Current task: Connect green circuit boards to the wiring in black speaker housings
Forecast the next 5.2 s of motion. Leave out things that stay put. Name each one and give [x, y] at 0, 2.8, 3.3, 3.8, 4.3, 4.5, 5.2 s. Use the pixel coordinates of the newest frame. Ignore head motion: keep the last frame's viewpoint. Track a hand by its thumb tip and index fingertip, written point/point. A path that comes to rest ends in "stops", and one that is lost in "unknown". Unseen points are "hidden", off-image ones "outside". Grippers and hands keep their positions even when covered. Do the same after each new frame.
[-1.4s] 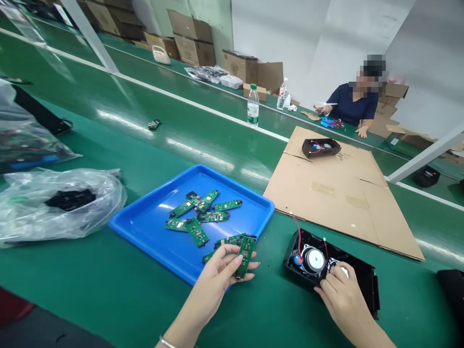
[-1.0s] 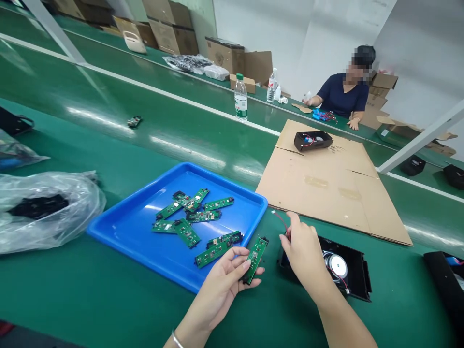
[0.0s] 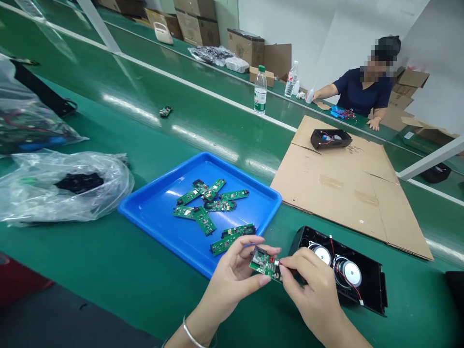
green circuit board: [265, 263] hidden hidden [315, 259] [324, 264] stops

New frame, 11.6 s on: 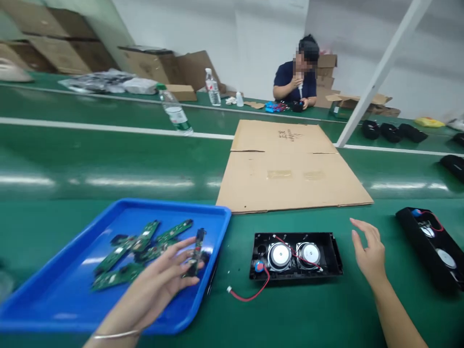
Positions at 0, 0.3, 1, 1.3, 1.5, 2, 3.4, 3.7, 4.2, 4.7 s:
green circuit board: hidden [216, 280] [223, 271] [227, 277] [230, 287] [233, 295] [257, 306] [273, 300] [278, 268] [274, 260]
right hand: [352, 233]/[347, 225] [256, 299]/[245, 300] [249, 282]/[236, 277] [251, 291]/[240, 302] [247, 295]/[243, 311] [248, 284]/[247, 296] [307, 249]/[304, 248] [314, 257]/[308, 254] [294, 251]/[293, 251] [289, 254]/[288, 263]

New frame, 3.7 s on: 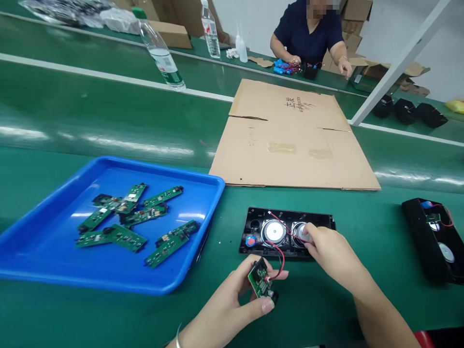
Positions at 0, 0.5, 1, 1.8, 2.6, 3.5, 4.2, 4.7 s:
green circuit board: [262, 281] [270, 250] [267, 241] [267, 247] [265, 242] [273, 241] stops
left hand: [274, 294]/[271, 274] [276, 255]/[272, 245] [274, 244]/[268, 235] [273, 249]/[278, 242] [274, 245]/[267, 244] [278, 245]/[276, 240] stops
right hand: [310, 241]/[304, 237] [290, 234]/[288, 234] [284, 238]/[282, 245] [281, 241]/[277, 237] [296, 228]/[294, 233] [286, 234]/[283, 242] [287, 233]/[286, 242] [289, 233]/[287, 244]

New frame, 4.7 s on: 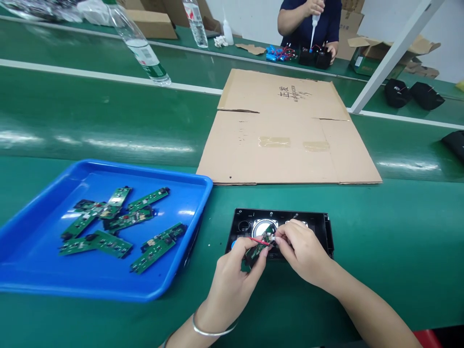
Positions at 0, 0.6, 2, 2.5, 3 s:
black speaker housing: [281, 234] [281, 234] [359, 224] [438, 236] [447, 236]
green circuit board: [260, 246] [262, 244] [344, 217] [422, 223] hidden
right hand: [279, 235]/[277, 246] [277, 240]/[276, 248] [367, 248]/[389, 218] [429, 248]/[455, 237] [412, 230]/[437, 218]

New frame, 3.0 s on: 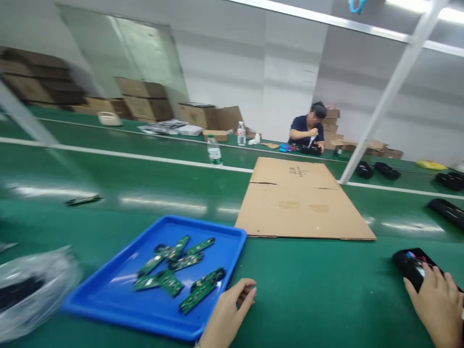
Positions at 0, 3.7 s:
black speaker housing: [424, 274] [415, 269]
green circuit board: [201, 246] [258, 273]
left hand: [256, 289]/[258, 291] [264, 271]/[258, 268]

